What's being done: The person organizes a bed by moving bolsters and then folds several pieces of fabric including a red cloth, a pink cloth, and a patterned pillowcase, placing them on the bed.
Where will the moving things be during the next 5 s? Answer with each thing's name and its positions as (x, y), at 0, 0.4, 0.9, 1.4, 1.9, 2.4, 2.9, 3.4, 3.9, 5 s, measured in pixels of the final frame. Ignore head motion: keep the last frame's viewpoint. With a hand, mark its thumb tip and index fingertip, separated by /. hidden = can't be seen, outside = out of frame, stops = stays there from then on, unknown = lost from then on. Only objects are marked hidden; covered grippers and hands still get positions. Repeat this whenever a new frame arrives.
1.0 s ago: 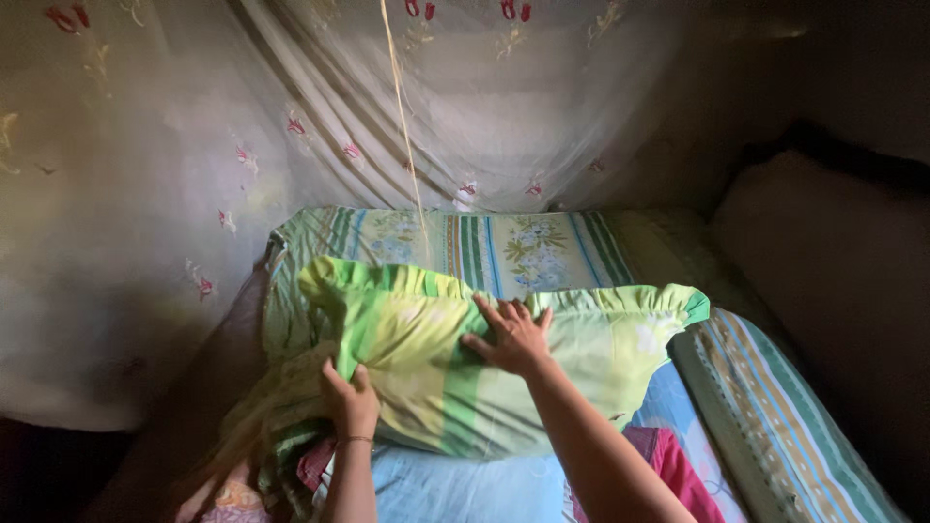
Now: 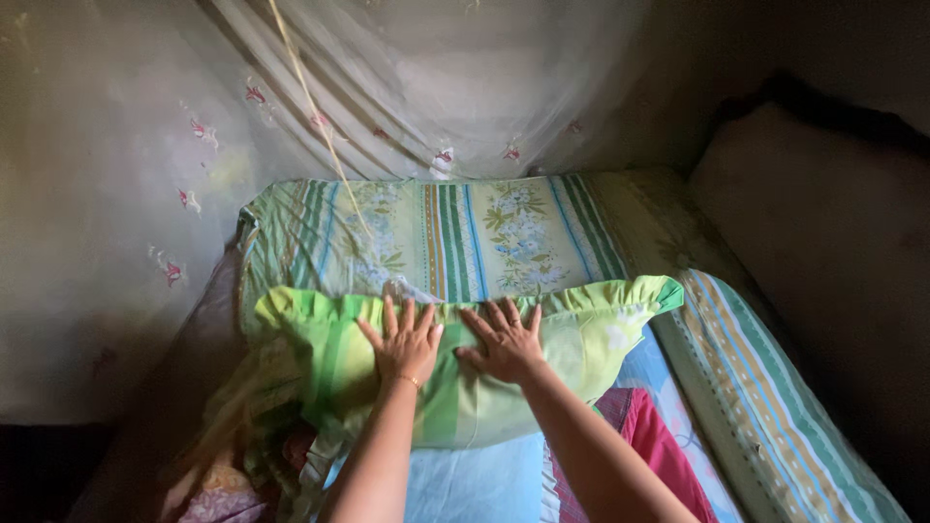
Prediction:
green striped ruffled pillow: (465, 369) (456, 393) (471, 374) (468, 373) (469, 364) (467, 360) (467, 356) (465, 366) (459, 362) (476, 377)
left hand: (439, 326)/(430, 305) (428, 364)/(417, 341) (435, 339)/(424, 316) (441, 330)/(428, 312) (496, 336)/(481, 308) (476, 335)/(465, 311) (483, 328)/(470, 298) (430, 337)/(410, 316) (425, 343)/(403, 319) (423, 340)/(417, 337)
right hand: (458, 353)/(466, 306) (446, 388)/(454, 341) (498, 345)/(512, 308) (498, 330)/(508, 306) (502, 325)/(512, 303) (498, 328)/(504, 292) (496, 340)/(504, 312) (492, 348)/(501, 320) (480, 341)/(492, 299) (517, 384)/(518, 340)

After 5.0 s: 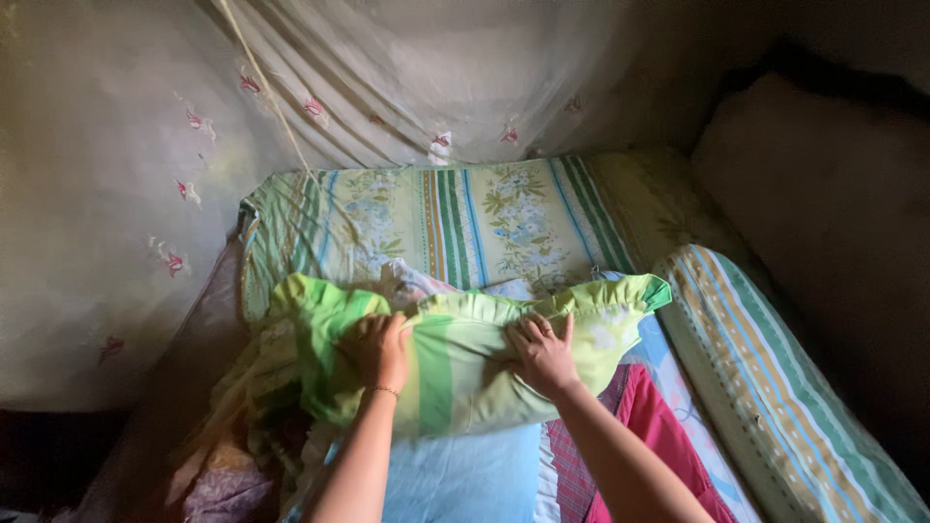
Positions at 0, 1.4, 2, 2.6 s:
green striped ruffled pillow: (465, 363) (440, 374) (416, 365) (425, 350)
left hand: (410, 328)/(404, 325) (418, 325)/(398, 301) (359, 318)/(321, 299) (347, 292)/(330, 279)
right hand: (507, 369)/(508, 325) (474, 344)/(482, 318) (511, 354)/(537, 336) (536, 374)/(546, 369)

